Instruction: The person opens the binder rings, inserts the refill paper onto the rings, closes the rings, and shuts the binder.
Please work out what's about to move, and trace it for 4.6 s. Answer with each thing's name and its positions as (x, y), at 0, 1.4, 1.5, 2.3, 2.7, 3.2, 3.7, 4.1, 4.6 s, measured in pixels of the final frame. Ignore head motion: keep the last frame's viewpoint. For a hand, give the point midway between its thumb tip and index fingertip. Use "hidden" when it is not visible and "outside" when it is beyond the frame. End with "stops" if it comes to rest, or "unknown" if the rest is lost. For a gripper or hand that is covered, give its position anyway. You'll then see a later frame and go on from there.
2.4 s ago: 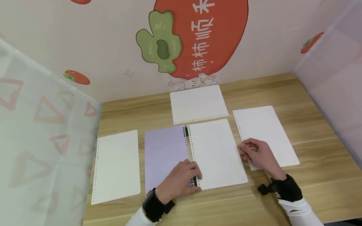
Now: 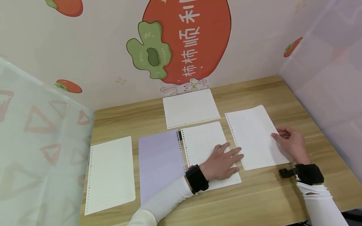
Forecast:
white punched refill sheet: (256, 137) (257, 138) (257, 138) (230, 148) (218, 151) (211, 153) stops
left hand: (239, 163) (229, 141) (228, 140) (202, 142) (191, 146) (184, 148) (178, 145) (183, 143) (184, 145)

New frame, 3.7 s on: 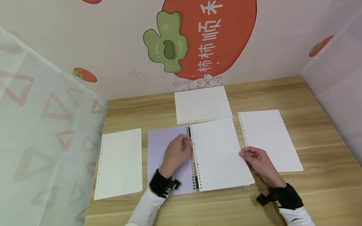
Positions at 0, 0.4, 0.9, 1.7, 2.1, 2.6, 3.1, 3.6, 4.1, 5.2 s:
left hand: (188, 143) (194, 141) (194, 143) (201, 180) (201, 187) (200, 187) (200, 186) (200, 187) (208, 177) (247, 169)
right hand: (238, 154) (239, 154) (239, 154) (239, 155) (239, 155) (239, 154) (238, 156) (245, 153) (262, 143) (289, 137)

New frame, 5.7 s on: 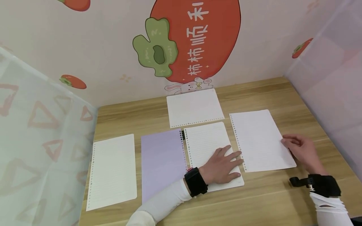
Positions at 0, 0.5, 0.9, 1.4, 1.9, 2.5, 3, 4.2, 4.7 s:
white punched refill sheet: (261, 141) (262, 139) (262, 136) (248, 143) (237, 148) (227, 152) (219, 153) (215, 156) (215, 156)
left hand: (240, 168) (239, 166) (234, 144) (224, 140) (213, 144) (202, 149) (191, 155) (188, 146) unknown
right hand: (282, 139) (281, 145) (281, 147) (265, 155) (255, 152) (242, 144) (232, 143) (226, 146) (226, 146)

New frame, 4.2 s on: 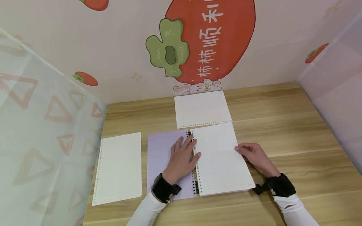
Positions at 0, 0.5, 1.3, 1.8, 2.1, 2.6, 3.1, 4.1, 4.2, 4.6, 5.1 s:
white punched refill sheet: (203, 109) (203, 109) (203, 109) (203, 109) (203, 109) (203, 109) (204, 110) (218, 109) (221, 109) (232, 108) (250, 111)
right hand: (233, 149) (233, 149) (233, 149) (234, 149) (240, 141) (224, 122) (216, 127) (231, 125) (233, 125) (244, 126) (257, 134)

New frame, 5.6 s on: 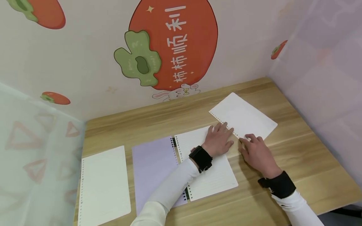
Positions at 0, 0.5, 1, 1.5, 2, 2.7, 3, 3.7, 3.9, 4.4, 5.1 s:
white punched refill sheet: (243, 117) (248, 129) (250, 142) (252, 146) (252, 146) (255, 145) (257, 143) (241, 148) (233, 151) (219, 154) (206, 159)
left hand: (231, 135) (234, 143) (236, 153) (236, 156) (237, 157) (237, 155) (231, 142) (215, 145) (209, 150) (192, 154) (177, 151)
right hand: (239, 145) (240, 149) (257, 137) (263, 133) (265, 134) (270, 143) (271, 145) (256, 147) (248, 147) (232, 147) (219, 152)

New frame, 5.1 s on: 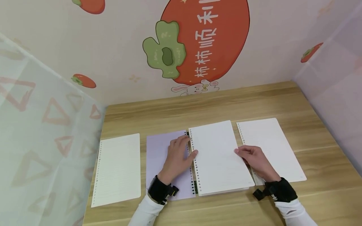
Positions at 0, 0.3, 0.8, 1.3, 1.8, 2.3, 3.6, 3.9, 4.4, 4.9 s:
white punched refill sheet: (270, 150) (270, 150) (270, 150) (270, 150) (270, 150) (270, 150) (270, 150) (270, 150) (270, 150) (292, 158)
left hand: (191, 146) (193, 148) (194, 148) (194, 148) (193, 155) (201, 182) (201, 190) (205, 187) (237, 172) (247, 173)
right hand: (233, 152) (233, 153) (233, 153) (233, 153) (233, 153) (233, 152) (242, 149) (253, 145) (281, 145) (284, 145)

